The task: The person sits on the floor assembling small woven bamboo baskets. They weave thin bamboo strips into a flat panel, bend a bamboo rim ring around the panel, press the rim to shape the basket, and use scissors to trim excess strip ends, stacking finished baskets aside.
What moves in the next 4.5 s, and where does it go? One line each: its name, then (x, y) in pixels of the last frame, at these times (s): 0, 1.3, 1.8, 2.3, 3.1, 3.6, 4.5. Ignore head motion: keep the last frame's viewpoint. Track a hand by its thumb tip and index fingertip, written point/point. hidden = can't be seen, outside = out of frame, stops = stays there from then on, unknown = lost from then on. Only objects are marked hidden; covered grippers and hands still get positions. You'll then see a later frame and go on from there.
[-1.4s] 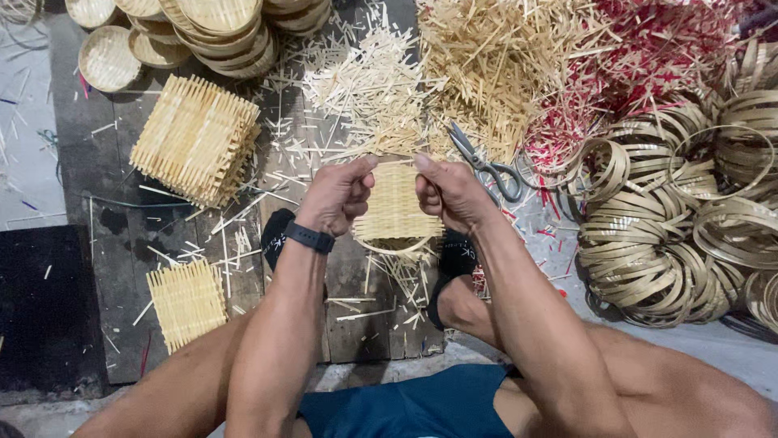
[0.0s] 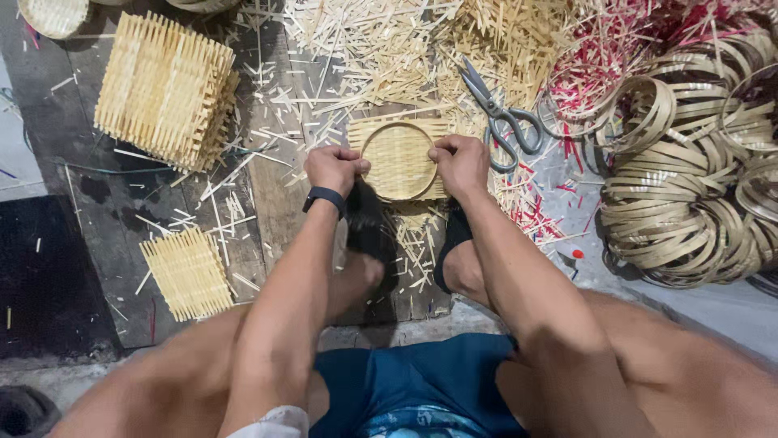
gray metal scissors: (496, 113) (496, 113) (496, 113) (496, 113) (496, 113) (494, 127) (460, 140)
round wooden mold with block handle: hidden hidden hidden hidden (406, 142) (397, 164) (392, 153)
left hand: (368, 161)/(358, 155) (406, 122)/(405, 120) (405, 121)/(399, 123) (408, 119)/(400, 127) (410, 189)/(412, 174) (415, 178)/(408, 156) (408, 166)/(369, 137)
right hand: (435, 152)/(436, 148) (392, 195)/(392, 210) (395, 195)/(398, 209) (423, 142)/(428, 151) (543, 136)/(548, 131) (499, 160)/(510, 139) (476, 157)/(494, 143)

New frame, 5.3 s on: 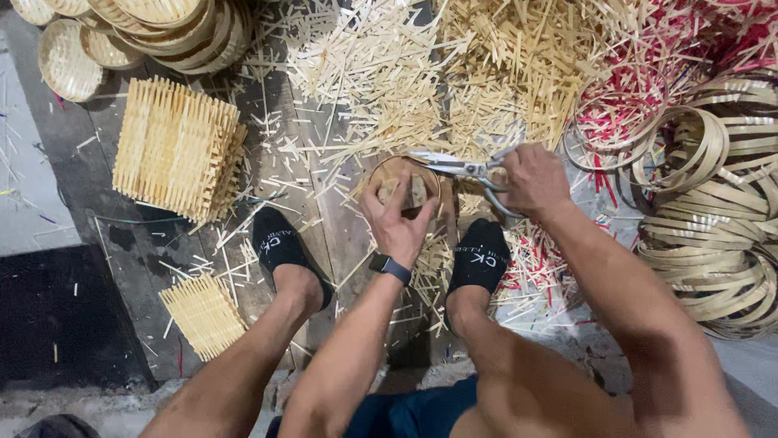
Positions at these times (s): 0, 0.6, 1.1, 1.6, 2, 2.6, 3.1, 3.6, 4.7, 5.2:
gray metal scissors: (474, 169) (469, 173) (481, 168) (472, 171) (472, 170) (471, 168) (500, 146) (515, 138) stops
woven bamboo basket panel: (405, 190) (409, 191) (408, 189) (409, 187) (410, 188) (406, 189) (407, 186) (428, 203) (419, 206) (413, 208)
thin bamboo rim ring: (405, 190) (409, 191) (409, 189) (410, 187) (410, 188) (405, 189) (407, 186) (426, 201) (416, 207) (412, 206)
round wooden mold with block handle: (405, 191) (409, 195) (411, 193) (411, 192) (410, 191) (404, 193) (407, 191) (423, 213) (414, 209) (416, 207)
left hand: (432, 205)/(408, 171) (432, 211)/(422, 177) (428, 215)/(429, 179) (433, 210)/(413, 171) (419, 216)/(409, 167) (422, 218)/(409, 179) (427, 212)/(416, 174) (412, 180)/(409, 169) (390, 220)/(399, 213) (388, 207)/(391, 203)
right hand: (493, 181)/(512, 165) (481, 189)/(504, 175) (490, 190)/(526, 177) (489, 190)/(512, 167) (486, 188)/(512, 165) (498, 183)/(511, 180) (504, 167)/(530, 157) (448, 193)/(452, 186) (446, 208)/(448, 213) (448, 199)/(448, 200)

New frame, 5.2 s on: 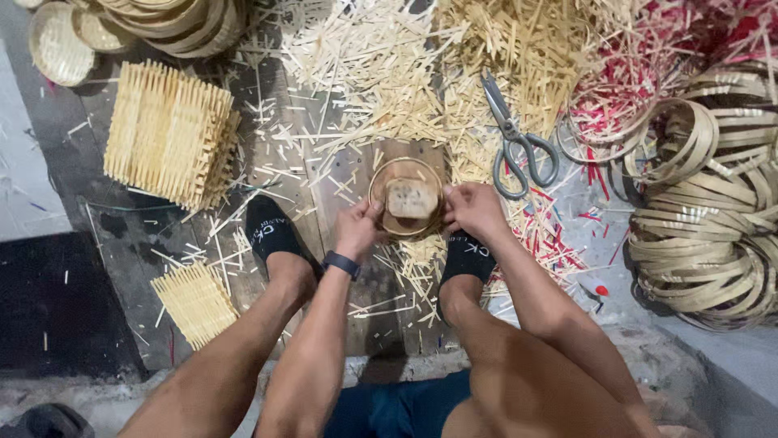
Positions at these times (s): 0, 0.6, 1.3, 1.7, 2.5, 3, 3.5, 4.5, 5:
woven bamboo basket panel: (406, 196) (415, 173) outside stops
thin bamboo rim ring: (406, 196) (421, 174) outside stops
round wooden mold with block handle: (410, 198) (434, 188) (450, 180) (409, 173) (409, 161) hidden hidden hidden hidden
woven bamboo basket panel: (167, 133) (167, 133) (167, 133) (167, 133) (130, 102) (402, 164) (402, 171) (385, 201) (385, 201)
left hand: (382, 198)/(386, 194) (403, 168)/(408, 153) (265, 14)/(315, 38) (388, 148)/(382, 139) (127, 139)/(104, 118) (410, 239)/(409, 196) (366, 179)/(361, 174) (433, 172)/(435, 141) (366, 146)/(401, 210)
right hand: (441, 190)/(442, 191) (426, 186)/(438, 186) (475, 165)/(447, 161) (433, 170)/(431, 174) (454, 174)/(445, 181) (440, 164)/(445, 162) (434, 170)/(440, 162) (546, 131)/(540, 119) (418, 240)/(401, 215)

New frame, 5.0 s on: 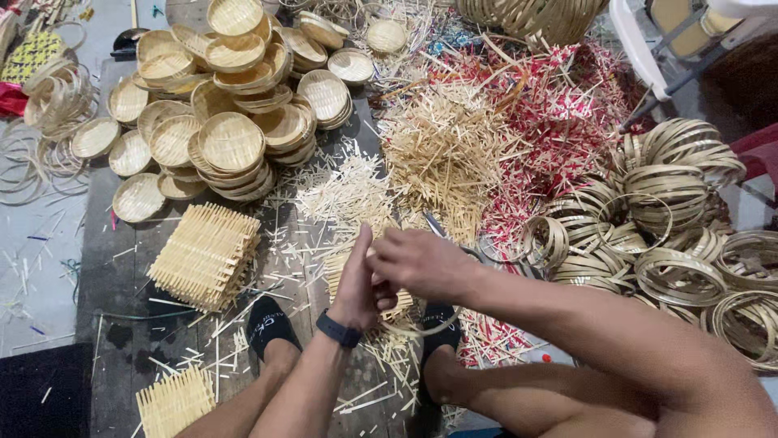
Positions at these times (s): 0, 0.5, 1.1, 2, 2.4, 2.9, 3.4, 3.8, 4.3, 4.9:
woven bamboo basket panel: (359, 277) (359, 277) (359, 277) (359, 277) (359, 277) (359, 277) (376, 287) (381, 284) (375, 282) (384, 276)
thin bamboo rim ring: (417, 298) (384, 271) (371, 280) (369, 290) (368, 290) (370, 291) (368, 298) (374, 298) (376, 297) (381, 281)
left hand: (359, 226)/(379, 262) (330, 229)/(347, 242) (336, 240)/(331, 250) (342, 291)/(336, 286) (343, 293)/(336, 288) (346, 283)/(336, 290) (352, 281)/(347, 275) (374, 263)/(373, 262) (377, 256)/(369, 268) (374, 292)/(376, 280)
right hand: (390, 275)/(379, 259) (369, 242)/(376, 228) (387, 239)/(388, 262) (396, 279)/(399, 274) (394, 277)/(398, 271) (390, 277)/(395, 271) (393, 276)/(399, 285) (366, 312)/(367, 328) (380, 261)/(390, 273) (500, 235)/(504, 229)

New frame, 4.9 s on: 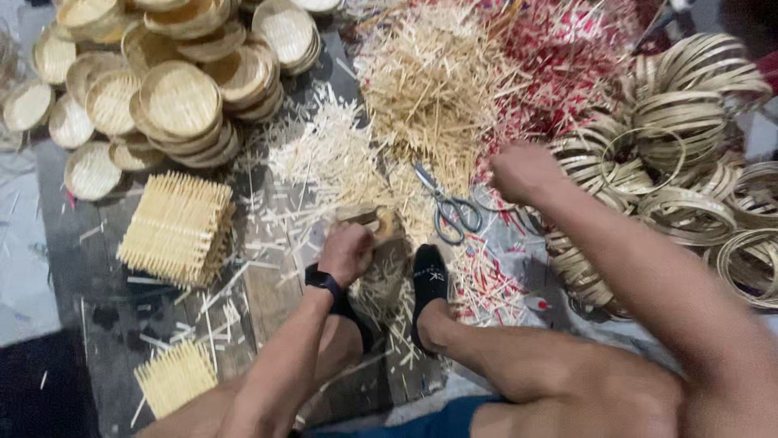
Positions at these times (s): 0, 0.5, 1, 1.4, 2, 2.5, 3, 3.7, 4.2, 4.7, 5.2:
gray metal scissors: (441, 201) (440, 200) (436, 235) (422, 222) (412, 219) (409, 221) (417, 218) (407, 220) (411, 219) (414, 219) (422, 210)
round wooden mold with block handle: (368, 227) (363, 248) (372, 237) (372, 238) (374, 239) (371, 239) (356, 234) (363, 236) (365, 239) (367, 241) (370, 247)
woven bamboo basket panel: (371, 236) (364, 237) (370, 226) (368, 229) (369, 229) (367, 229) (354, 223) (360, 224) (363, 229) (365, 229) (367, 234)
left hand: (364, 249)/(365, 237) (381, 254)/(352, 231) (389, 256)/(368, 222) (382, 256)/(364, 225) (388, 249)/(361, 223) (375, 256)/(368, 223) (377, 258)/(369, 230) (378, 250)/(356, 219) (370, 257)/(354, 225) (368, 262)/(372, 227) (369, 265)/(381, 237)
right hand: (496, 181)/(500, 174) (446, 236)/(457, 211) (441, 250)/(457, 236) (437, 233)/(449, 221) (431, 234)/(441, 215) (430, 230)/(441, 218) (433, 228)/(445, 217) (423, 232)/(437, 217) (432, 226)/(442, 217) (434, 230)/(446, 218) (440, 223)/(453, 216)

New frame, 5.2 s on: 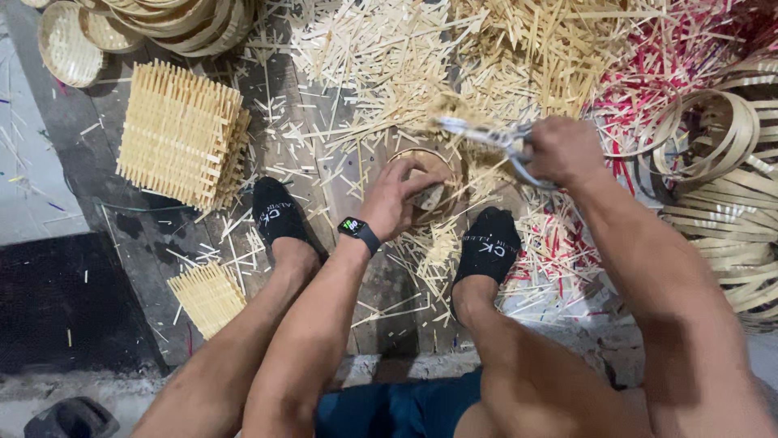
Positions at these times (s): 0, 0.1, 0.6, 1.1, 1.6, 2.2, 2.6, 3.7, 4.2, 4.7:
gray metal scissors: (504, 141) (523, 114) (536, 121) stops
round wooden mold with block handle: (423, 187) (424, 187) (436, 205) (436, 205) (430, 182) (432, 190) (435, 183) (452, 183) (459, 177) (412, 158)
woven bamboo basket panel: (423, 184) (425, 183) (435, 198) (436, 200) (431, 182) (432, 185) (434, 180) (406, 167) outside outside
thin bamboo rim ring: (423, 184) (425, 183) (435, 197) (436, 199) (431, 182) (432, 185) (434, 180) (406, 167) outside outside
left hand: (419, 207)/(440, 175) (422, 208)/(433, 168) (424, 176)/(416, 162) (421, 181)/(418, 171) (404, 201)/(390, 182) (397, 181)/(396, 171) (405, 192)/(398, 180) (379, 138)/(386, 152) outside (381, 146)/(372, 139)
right hand: (521, 156)/(543, 147) (533, 148)/(553, 132) (462, 180)/(462, 171) (460, 179)/(465, 177) (469, 193)/(474, 181) (463, 186)/(469, 189) (467, 183)/(469, 186) (461, 188)/(456, 185) (476, 182)/(468, 179) (446, 165)/(445, 155)

